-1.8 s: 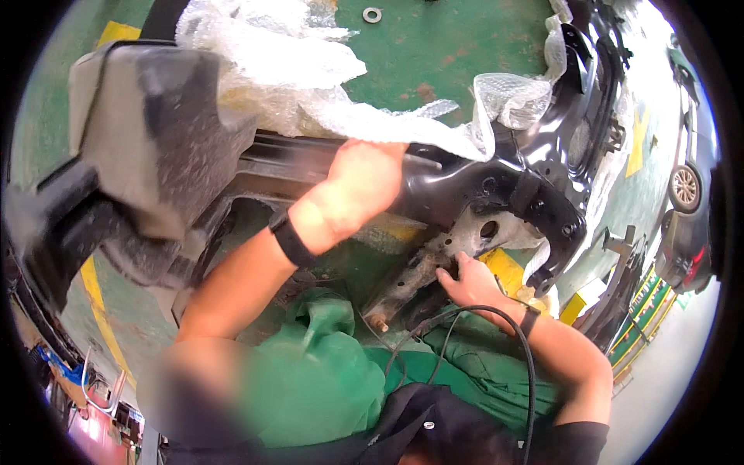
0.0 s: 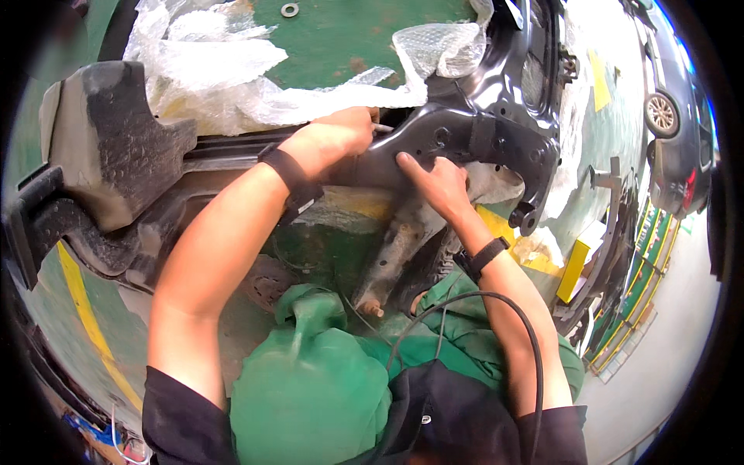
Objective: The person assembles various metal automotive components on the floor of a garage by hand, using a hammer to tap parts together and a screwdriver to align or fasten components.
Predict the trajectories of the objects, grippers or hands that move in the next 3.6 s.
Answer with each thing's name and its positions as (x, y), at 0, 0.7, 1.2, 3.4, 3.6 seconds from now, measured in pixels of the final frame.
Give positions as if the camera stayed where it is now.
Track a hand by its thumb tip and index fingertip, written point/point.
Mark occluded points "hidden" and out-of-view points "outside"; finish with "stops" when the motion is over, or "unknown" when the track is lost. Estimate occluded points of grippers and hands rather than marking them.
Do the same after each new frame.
long steel bolt: (380, 127) (376, 126) (381, 126) (394, 113) hidden
left hand: (376, 129)/(375, 123) (374, 125)/(377, 120) (381, 122)/(379, 122) (390, 128)/(400, 117) (391, 127)/(398, 118)

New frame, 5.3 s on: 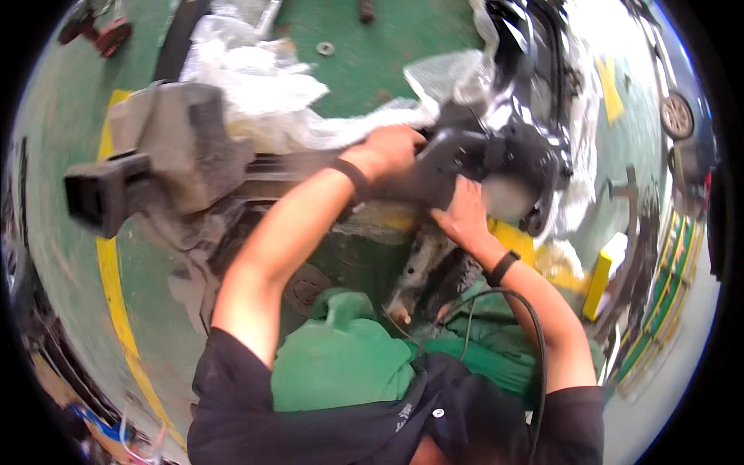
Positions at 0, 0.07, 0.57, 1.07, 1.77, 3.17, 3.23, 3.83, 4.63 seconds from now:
dusty grey suspension control arm: (432, 246) (435, 258) (451, 246) stops
left hand: (421, 167)/(430, 157) (422, 165)/(431, 157) (422, 165)/(434, 158) (425, 165)/(437, 157) (429, 158)/(440, 148) (416, 153)/(407, 149) (416, 152)/(407, 148) (420, 156)/(415, 146) (422, 158)/(427, 152)
right hand: (438, 219)/(459, 195) (442, 220)/(464, 200) (428, 275)/(445, 278) (433, 273)/(433, 272) stops

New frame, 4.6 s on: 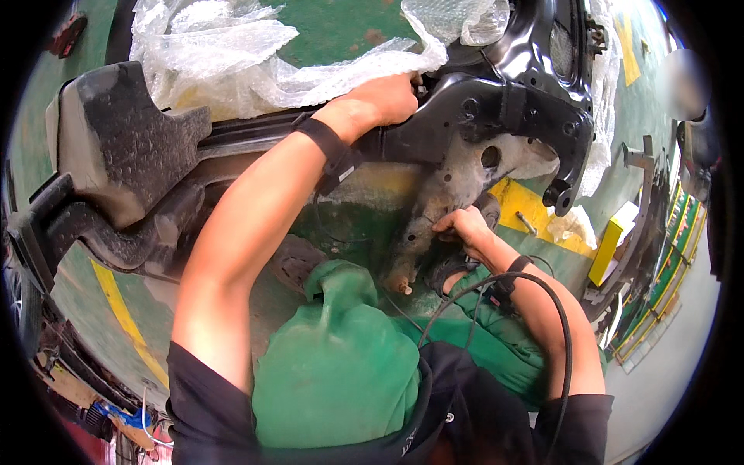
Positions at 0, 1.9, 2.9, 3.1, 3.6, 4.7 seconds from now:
dusty grey suspension control arm: (448, 189) (436, 179) (434, 181) (425, 182) stops
left hand: (406, 91)/(413, 84) (388, 92)/(395, 82) (391, 90)/(398, 80) (392, 91)/(396, 80) (396, 92)/(401, 80) (397, 95)/(400, 87)
right hand: (437, 221)/(438, 222) (513, 209)/(518, 207) (480, 158)/(474, 151) (481, 159)/(472, 150) (475, 161)/(477, 154) (468, 162)/(470, 156)

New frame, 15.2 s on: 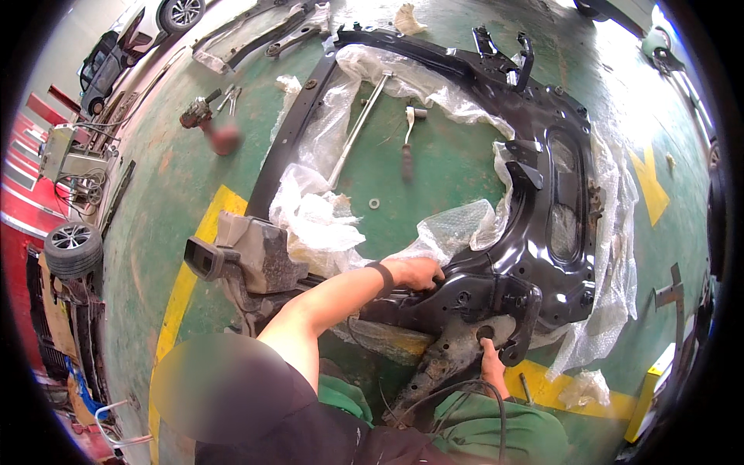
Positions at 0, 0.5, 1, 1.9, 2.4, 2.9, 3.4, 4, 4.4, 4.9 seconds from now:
right hand: (485, 339)/(492, 333) (486, 340)/(492, 333) (485, 341)/(494, 332) (486, 339)/(493, 335) (485, 338)/(491, 337) (481, 342)/(485, 339) (479, 340)/(478, 338) (483, 340)/(490, 335) (534, 345)/(535, 342) (477, 164)/(486, 156)

